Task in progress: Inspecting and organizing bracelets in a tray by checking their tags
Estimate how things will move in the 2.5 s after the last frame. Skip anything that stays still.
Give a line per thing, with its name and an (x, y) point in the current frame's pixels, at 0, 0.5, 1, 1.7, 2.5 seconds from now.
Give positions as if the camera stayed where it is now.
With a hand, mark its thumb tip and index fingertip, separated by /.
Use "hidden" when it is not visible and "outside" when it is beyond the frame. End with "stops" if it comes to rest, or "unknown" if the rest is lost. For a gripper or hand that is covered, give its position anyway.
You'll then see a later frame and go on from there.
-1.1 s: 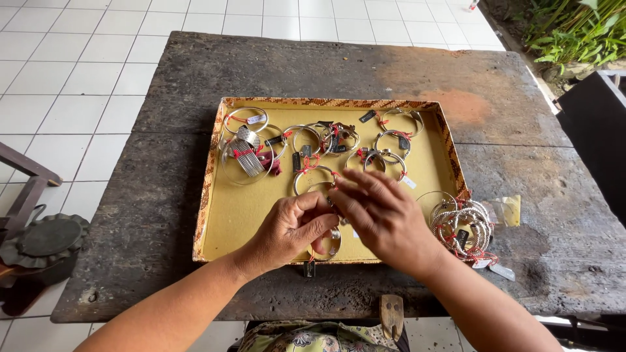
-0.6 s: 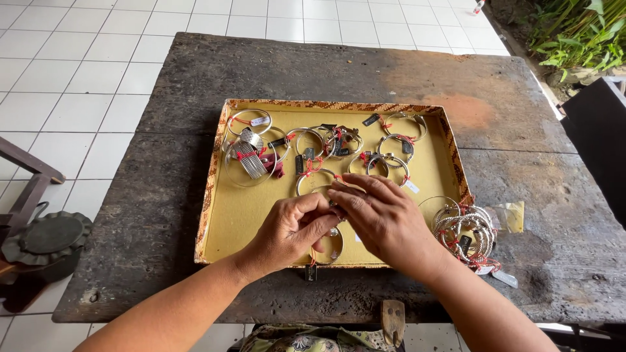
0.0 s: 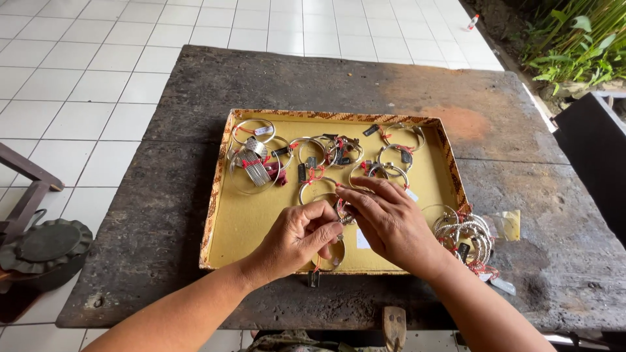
small silver bracelet: (344, 212) (348, 205) (345, 209) (348, 259) (356, 254)
left hand: (342, 226)/(339, 234) (338, 215)/(342, 223) (346, 227)/(347, 235) (346, 250)/(341, 260) (352, 265)/(346, 269)
right hand: (352, 207)/(338, 192) (357, 198)/(345, 184) (352, 211)/(349, 207) (354, 252)/(367, 258) (371, 254)/(377, 268)

